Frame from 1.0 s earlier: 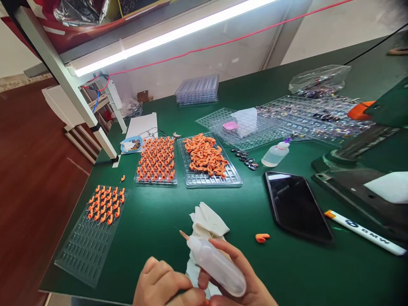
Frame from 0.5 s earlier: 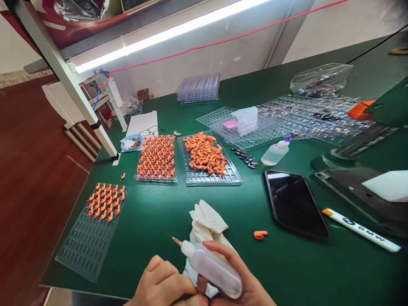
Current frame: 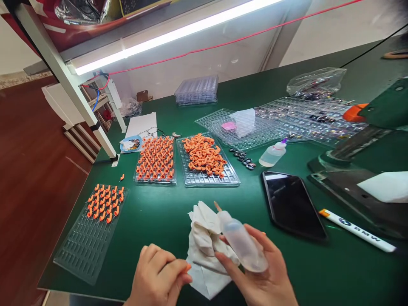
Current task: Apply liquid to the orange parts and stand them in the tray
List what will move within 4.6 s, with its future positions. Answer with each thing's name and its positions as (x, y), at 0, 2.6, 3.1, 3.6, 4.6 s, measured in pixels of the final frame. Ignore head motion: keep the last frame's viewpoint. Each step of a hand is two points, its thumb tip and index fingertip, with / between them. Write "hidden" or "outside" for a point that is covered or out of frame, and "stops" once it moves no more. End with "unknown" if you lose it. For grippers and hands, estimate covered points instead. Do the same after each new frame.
translucent squeeze bottle with orange needle tip: (243, 243) hidden hidden (254, 239) hidden
clear tray of loosely piled orange parts: (206, 159) (206, 159) (206, 159) (206, 159) (203, 167)
small orange plastic part: (188, 267) (85, 223) (74, 218) stops
left hand: (185, 270)/(188, 267) (91, 218)/(87, 214) (101, 238)/(101, 237) (131, 216)/(128, 216) (183, 183)/(181, 183)

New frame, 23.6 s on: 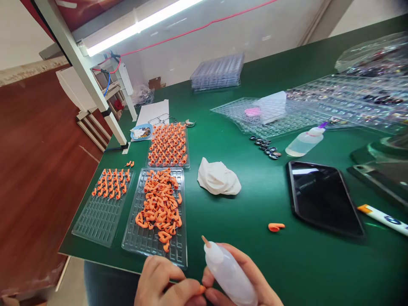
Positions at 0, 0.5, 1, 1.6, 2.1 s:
translucent squeeze bottle with orange needle tip: hidden hidden (207, 269) (213, 270) (225, 228)
small orange plastic part: (202, 290) (207, 302) (205, 304) (203, 305) (184, 253)
left hand: (199, 295)/(197, 286) (203, 297)/(202, 296) unknown

